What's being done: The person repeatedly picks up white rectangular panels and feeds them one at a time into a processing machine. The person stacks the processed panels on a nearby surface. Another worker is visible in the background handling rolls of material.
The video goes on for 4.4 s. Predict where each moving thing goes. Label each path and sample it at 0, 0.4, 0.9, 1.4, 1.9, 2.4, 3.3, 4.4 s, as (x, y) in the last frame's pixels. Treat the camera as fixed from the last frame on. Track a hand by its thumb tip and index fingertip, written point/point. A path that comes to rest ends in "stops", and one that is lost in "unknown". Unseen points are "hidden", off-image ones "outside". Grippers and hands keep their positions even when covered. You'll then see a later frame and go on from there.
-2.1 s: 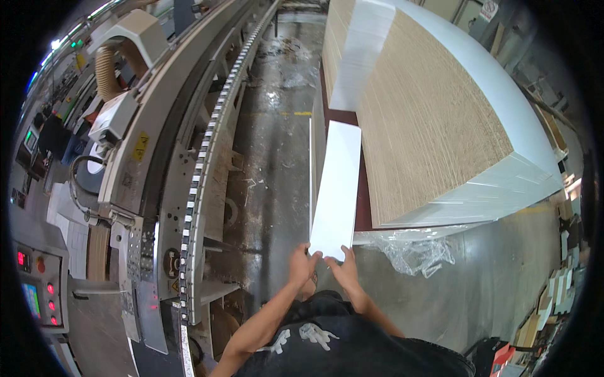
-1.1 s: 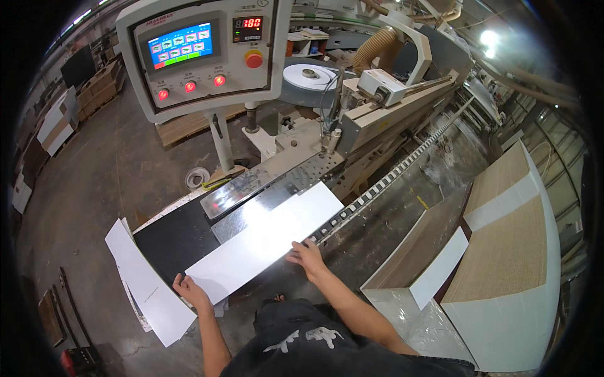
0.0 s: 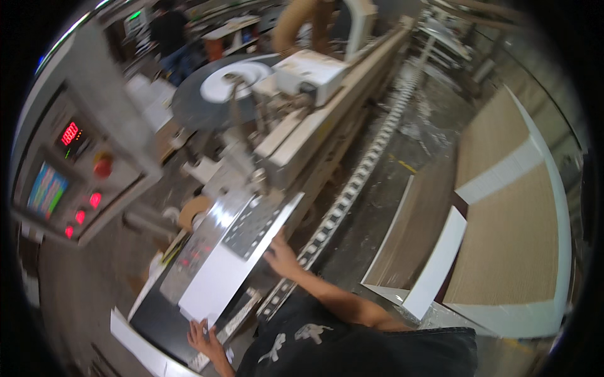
white rectangular panel: (229, 267) (264, 264) (359, 323) (359, 323) (359, 323) (359, 323) hidden hidden
white rectangular panel: (440, 263) (440, 263) (440, 263) (440, 263) (424, 265) (357, 317) (214, 301) (259, 248)
left hand: (211, 327)/(203, 322) (233, 290)/(220, 281) (282, 277)/(279, 264) (384, 315)/(383, 314) (381, 305)/(377, 303) (298, 359)/(288, 350) (205, 352)/(187, 341) (214, 309)/(198, 311)
right hand: (264, 254)/(263, 235) (311, 275)/(300, 267) outside (419, 343)/(421, 336) (425, 336)/(424, 329) (379, 301)/(374, 297) (240, 295)/(262, 265) (267, 243)/(281, 209)

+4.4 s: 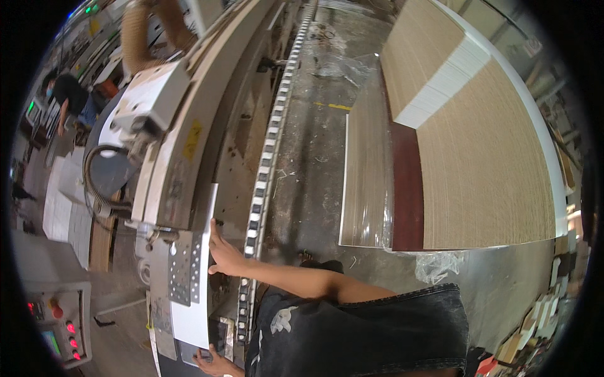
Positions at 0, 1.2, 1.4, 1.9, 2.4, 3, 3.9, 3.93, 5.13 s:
stack of white panels: (429, 61) (429, 61) (429, 61) (429, 61) (429, 61) (429, 61) (429, 61) (429, 61) (432, 74)
clear plastic wrap: hidden (357, 46) (357, 46) (366, 43) (368, 50) (371, 42) (369, 50) (368, 52) hidden
left hand: (207, 345)/(198, 352) (363, 64)/(363, 60) (377, 69)/(376, 67) (379, 71)/(375, 65) (366, 67)/(365, 66) (378, 67)/(379, 65) (370, 68)/(369, 67) (368, 68)/(367, 68) (399, 60)/(399, 65)
right hand: (211, 272)/(207, 234) (402, 140)/(401, 142) (394, 134)/(392, 137) (376, 96)/(376, 103) (359, 65)/(364, 69) (368, 73)/(374, 79) (364, 78)/(365, 85) (365, 83)/(366, 90) (411, 129)/(408, 134)

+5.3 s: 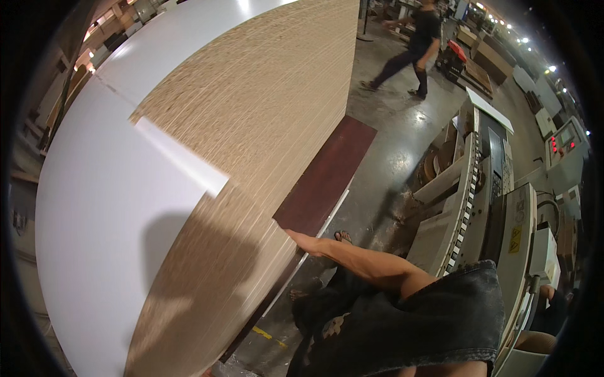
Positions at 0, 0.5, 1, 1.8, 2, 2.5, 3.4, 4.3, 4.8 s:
stack of white panels: (193, 273) (228, 258) (218, 225) (333, 127) (328, 105) (312, 122) (377, 93) stops
white rectangular panel: hidden (206, 265) (198, 229) (294, 106) (307, 100) (298, 129) (395, 7) (493, 71) (476, 131)
left hand: (185, 333)/(185, 328) (188, 317)/(189, 312) (187, 297)/(188, 292) (216, 246)/(218, 243) (228, 230)/(230, 227) (272, 244)/(266, 241) (439, 42)/(433, 41) (510, 84)/(510, 89) (478, 110)/(477, 115)
right hand: (279, 228)/(271, 237) (294, 234)/(286, 240) (295, 220)/(286, 226) (372, 117)/(362, 124) (382, 101)/(372, 110) (370, 106)/(364, 112) (383, 1)/outside (465, 46)/(476, 63) (470, 132)/(469, 132)

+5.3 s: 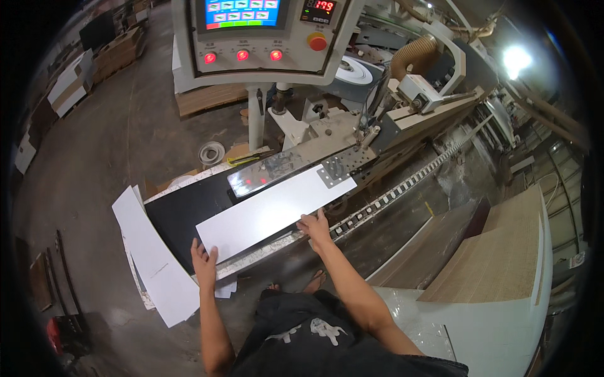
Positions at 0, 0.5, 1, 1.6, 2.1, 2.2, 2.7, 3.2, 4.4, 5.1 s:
white rectangular panel: (274, 209) (282, 205) (301, 194) (347, 180) hidden hidden hidden hidden hidden hidden
white rectangular panel: (539, 259) (539, 259) (539, 259) (539, 259) (539, 259) (539, 259) (530, 252) (501, 251) (276, 208) (310, 189)
left hand: (213, 249)/(198, 239) (220, 267)/(205, 251) (262, 241)/(246, 224) (311, 204)/(295, 189) (440, 275)/(447, 259) (474, 293)/(482, 276) (527, 277)/(520, 272) (451, 254)/(446, 239) (204, 247)/(199, 242) (227, 229)/(224, 222)
right hand: (302, 217)/(316, 206) (304, 219)/(316, 207) (339, 197)/(349, 181) (394, 264)/(403, 256) (505, 331)/(513, 336) (513, 329)/(521, 334) (515, 309)/(526, 303) (511, 312)/(509, 284) (297, 215)/(312, 203) (317, 211)/(326, 198)

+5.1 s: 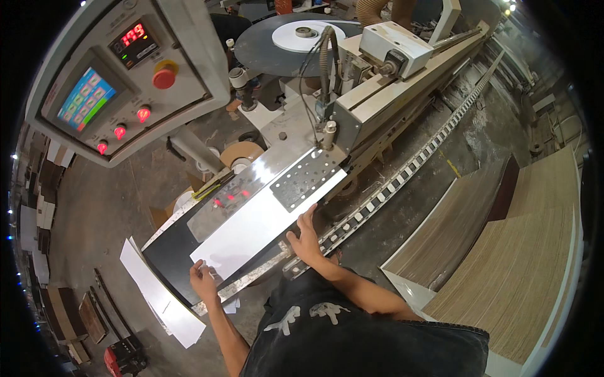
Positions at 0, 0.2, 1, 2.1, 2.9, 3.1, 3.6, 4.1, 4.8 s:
white rectangular panel: (260, 226) (270, 219) (344, 178) (464, 183) hidden hidden hidden hidden hidden
white rectangular panel: (555, 292) (555, 292) (555, 292) (555, 292) (521, 321) (477, 321) (298, 270) (255, 231) (267, 216)
left hand: (205, 268)/(201, 261) (218, 256)/(216, 249) (320, 306)/(334, 295) unknown
right hand: (289, 232)/(300, 213) (304, 217)/(316, 195) (336, 199)/(311, 196) (430, 289)/(407, 268) (493, 361)/(494, 340) (504, 374)/(509, 347) (315, 286)/(316, 274) (271, 242)/(295, 220) (300, 215)/(309, 197)

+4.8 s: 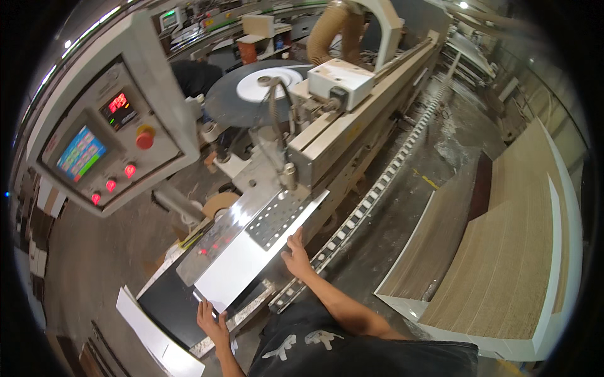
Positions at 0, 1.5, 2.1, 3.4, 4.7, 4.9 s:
white rectangular panel: (556, 231) (536, 251) (486, 240) (232, 281) (278, 237) (298, 232)
left hand: (223, 314)/(209, 304) (515, 329)/(517, 306) (440, 354)/(439, 327) (206, 341)/(186, 325) (259, 283)/(241, 266) (275, 273)/(259, 256)
right hand: (281, 252)/(286, 234) (518, 348)/(536, 343) (508, 345)/(510, 314) (251, 285)/(270, 268) (295, 245)/(303, 240) (284, 259)/(282, 253)

